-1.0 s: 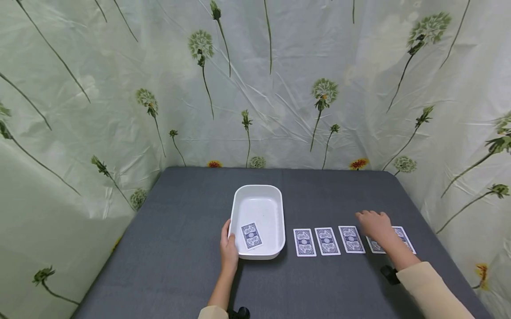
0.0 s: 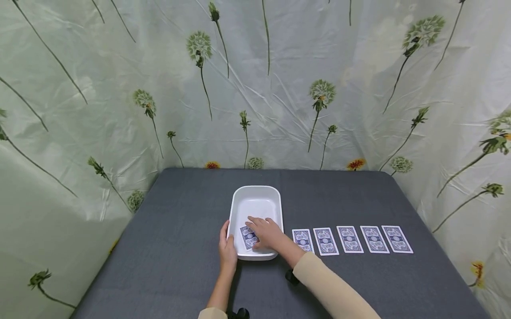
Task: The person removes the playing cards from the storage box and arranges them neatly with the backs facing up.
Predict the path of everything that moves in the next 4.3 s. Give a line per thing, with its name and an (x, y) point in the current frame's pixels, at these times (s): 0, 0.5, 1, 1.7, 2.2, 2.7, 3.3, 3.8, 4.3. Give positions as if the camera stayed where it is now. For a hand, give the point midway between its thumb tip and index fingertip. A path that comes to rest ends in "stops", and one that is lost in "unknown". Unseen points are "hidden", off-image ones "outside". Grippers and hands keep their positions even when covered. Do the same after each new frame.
blue-backed playing card: (249, 237) (249, 237) (248, 238) (252, 235) (252, 235) (268, 217) (335, 220) (400, 232) (415, 235)
right hand: (247, 237) (246, 240) (246, 240) (245, 238) (245, 240) (261, 220) (329, 220) (395, 231) (412, 231)

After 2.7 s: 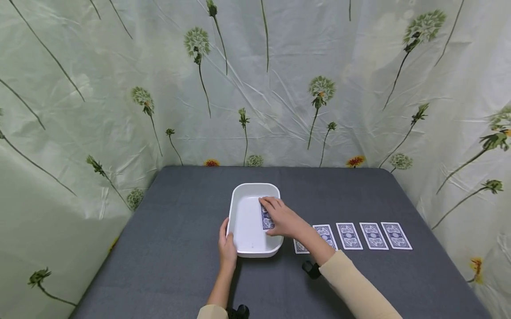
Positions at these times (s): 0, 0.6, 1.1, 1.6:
blue-backed playing card: (267, 215) (334, 217) (399, 229) (415, 232)
right hand: (261, 218) (329, 218) (394, 228) (412, 228)

